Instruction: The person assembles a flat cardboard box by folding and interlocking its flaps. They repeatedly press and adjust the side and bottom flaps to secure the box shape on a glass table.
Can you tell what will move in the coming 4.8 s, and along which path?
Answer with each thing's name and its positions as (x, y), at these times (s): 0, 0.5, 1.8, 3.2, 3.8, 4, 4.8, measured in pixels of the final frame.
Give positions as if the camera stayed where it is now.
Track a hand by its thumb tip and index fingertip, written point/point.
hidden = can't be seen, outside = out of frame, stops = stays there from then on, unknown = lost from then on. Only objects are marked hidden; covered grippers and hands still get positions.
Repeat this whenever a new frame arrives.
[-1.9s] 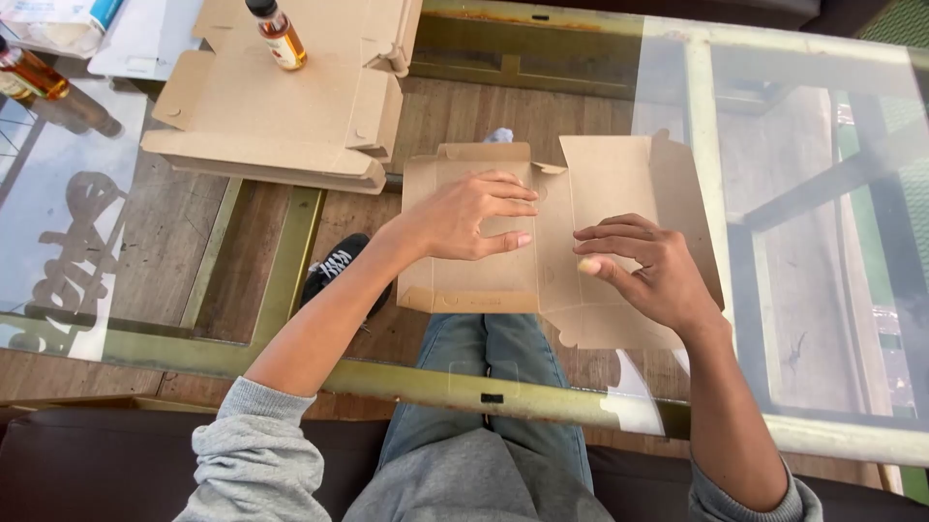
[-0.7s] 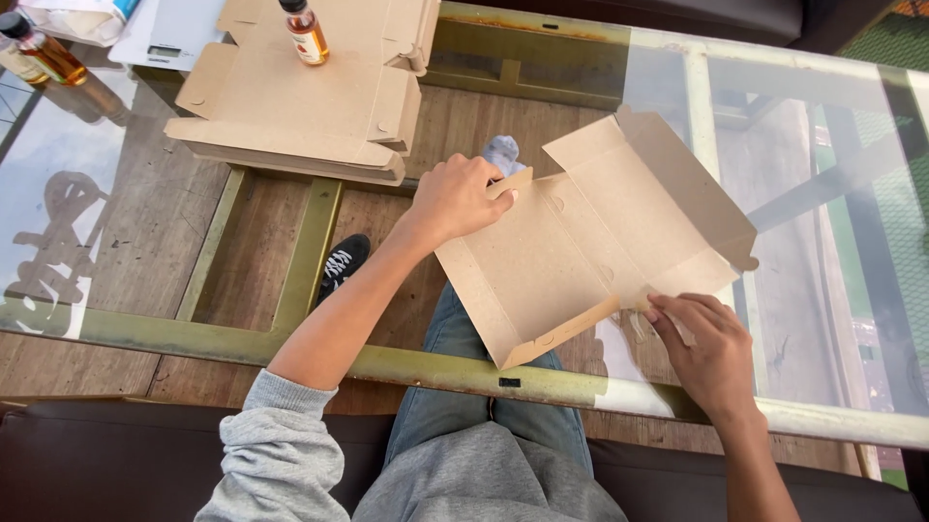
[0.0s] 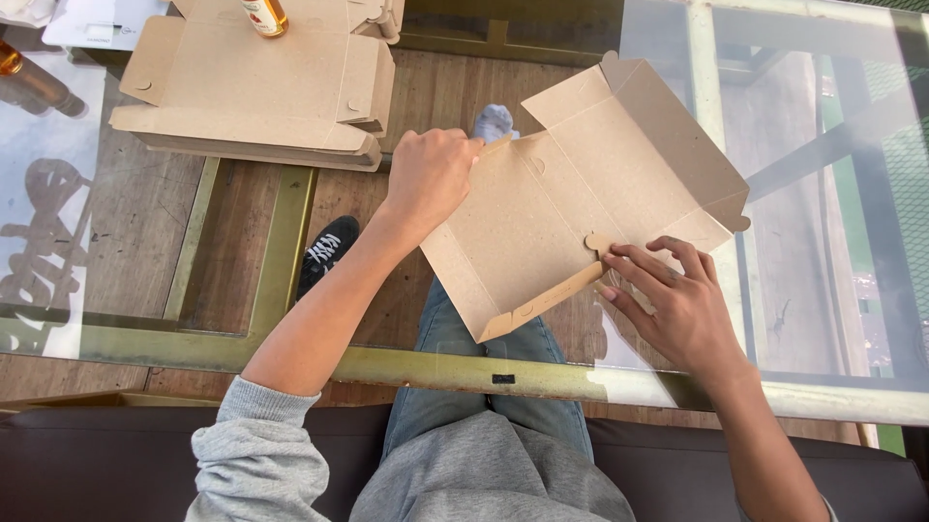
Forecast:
brown cardboard box blank: (584, 199) (579, 194) (567, 197) (571, 175) stops
left hand: (466, 156)/(479, 154) (474, 166)/(477, 151) (461, 139)/(474, 120) (543, 230)/(554, 226) (545, 256)/(571, 241) stops
right hand: (607, 286)/(608, 262) (595, 288)/(602, 262) (586, 287)/(572, 252) (574, 289)/(562, 252) (574, 290)/(580, 266) (573, 291)/(581, 262) (589, 279)/(588, 271)

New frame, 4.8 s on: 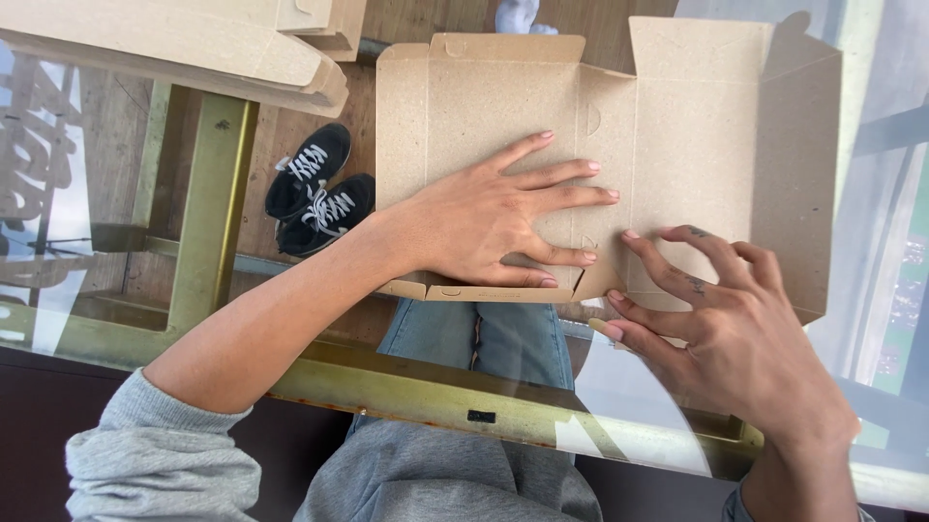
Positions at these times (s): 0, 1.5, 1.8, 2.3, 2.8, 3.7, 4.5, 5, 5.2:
brown cardboard box blank: (610, 174) (586, 219) (678, 228) (596, 261) (612, 257) (607, 268) (611, 275) (619, 258) (618, 250)
left hand: (551, 286)/(591, 270) (429, 81)/outside (463, 222)/(452, 241) outside/(512, 436) (502, 324)/(460, 279) (536, 325)/(572, 285) (487, 275)/(549, 200) (563, 166)/(569, 104) (553, 141)/(537, 57)
right hand: (612, 330)/(612, 311) (745, 235)/(799, 170) (907, 98)/outside (664, 171)/(679, 86) (764, 188)/(750, 174) (404, 498)/(414, 474) (485, 334)/(488, 311) (542, 221)/(546, 220) (554, 201)/(554, 198)

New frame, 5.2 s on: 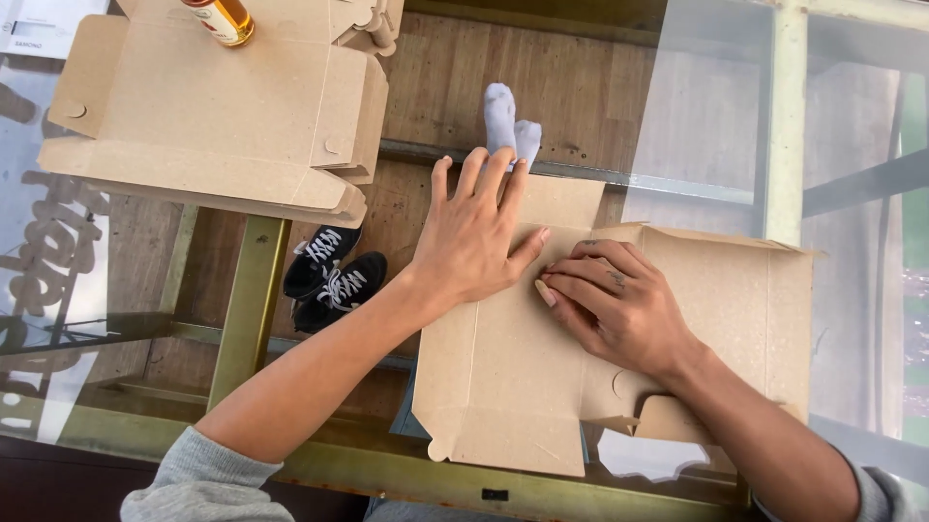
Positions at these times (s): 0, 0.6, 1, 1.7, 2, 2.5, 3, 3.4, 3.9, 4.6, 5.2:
brown cardboard box blank: (605, 326) (611, 316) (608, 325) (611, 337) (609, 337) (619, 327) (622, 306) (627, 308) (625, 307) stops
left hand: (541, 236)/(522, 170) (538, 236)/(528, 177) (533, 232)/(525, 191) (499, 265)/(499, 239) (514, 280)/(497, 248) (509, 250)/(531, 227) (530, 234)/(548, 209) (541, 240)/(528, 202) (538, 239)/(554, 207) stops
right hand: (545, 290)/(545, 286) (554, 273)/(547, 253) (558, 271)/(567, 268) (558, 279)/(558, 260) (549, 281)/(552, 275) (559, 267)/(561, 260) (561, 249)/(559, 237) (565, 242)/(559, 234) (564, 242)/(558, 232) (562, 241)/(557, 227) (567, 238)/(559, 222)

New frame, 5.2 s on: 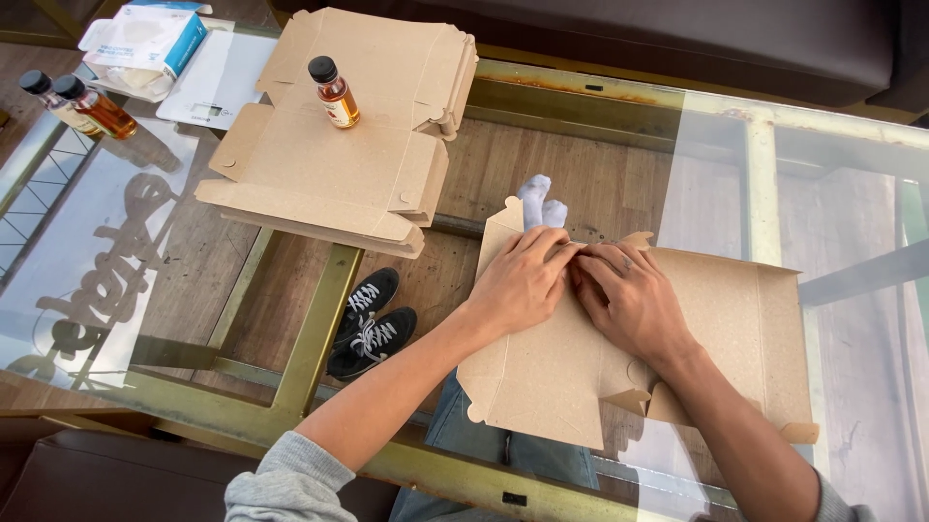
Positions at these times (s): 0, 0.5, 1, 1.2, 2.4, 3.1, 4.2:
left hand: (558, 276)/(573, 252) (560, 277)/(572, 257) (561, 275)/(574, 258) (561, 273)/(574, 257) (562, 255)/(575, 240) (563, 252)/(574, 239) (549, 256)/(566, 230)
right hand: (583, 276)/(577, 263) (581, 278)/(576, 264) (577, 280)/(574, 262) (580, 279)/(574, 262) (577, 262)/(576, 247) (578, 254)/(574, 242) (586, 251)/(598, 235)

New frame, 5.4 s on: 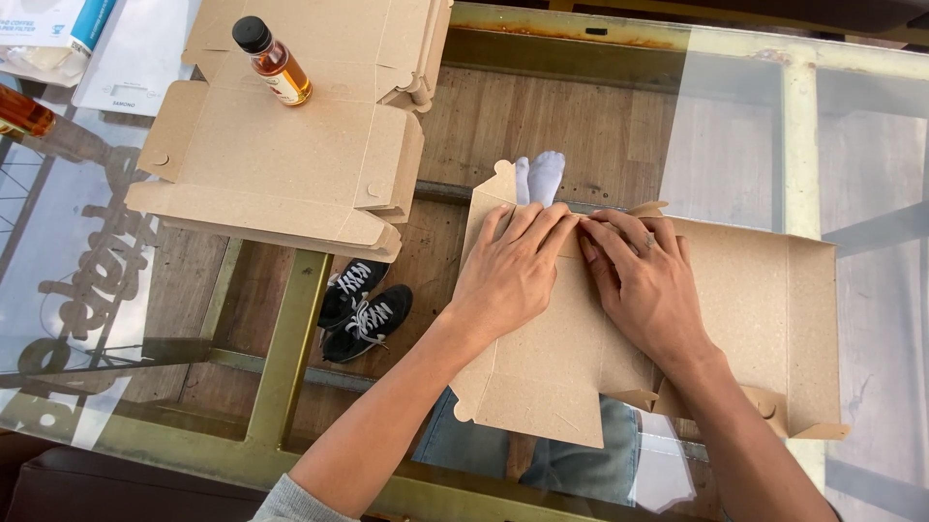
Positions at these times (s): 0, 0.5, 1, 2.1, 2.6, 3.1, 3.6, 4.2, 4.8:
left hand: (543, 258)/(570, 221) (541, 252)/(535, 217) (540, 260)/(560, 221) (545, 255)/(549, 216) (548, 265)/(576, 228) (573, 270)/(551, 218) (576, 276)/(566, 220) (583, 271)/(577, 225) (570, 255)/(573, 222)
right hand: (591, 249)/(583, 223) (588, 244)/(585, 222) (588, 245)/(585, 223) (603, 237)/(616, 222) (600, 238)/(606, 227) (595, 240)/(597, 229) (595, 242)/(592, 224) (595, 240)/(594, 218) (599, 234)/(599, 218)

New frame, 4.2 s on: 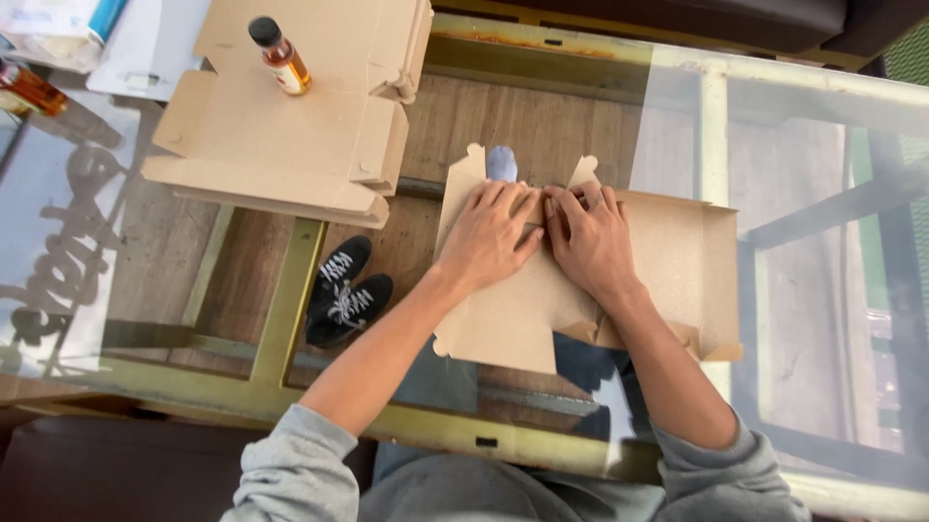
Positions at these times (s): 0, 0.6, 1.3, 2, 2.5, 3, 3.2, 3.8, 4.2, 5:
left hand: (540, 234)/(535, 197) (529, 220)/(532, 195) (533, 219)/(533, 194) (520, 214)/(522, 198) (516, 213)/(512, 202) (519, 204)/(506, 200) (510, 206)/(505, 201) (501, 198)/(501, 161) (504, 198)/(491, 160) (492, 196)/(481, 153)
right hand: (550, 209)/(549, 191) (552, 202)/(552, 190) (548, 198)/(551, 187) (539, 214)/(540, 200) (536, 225)/(539, 209) (538, 216)/(540, 200) (538, 213)/(541, 199) (537, 216)/(547, 209) (539, 216)/(544, 204) (540, 211)/(541, 197)

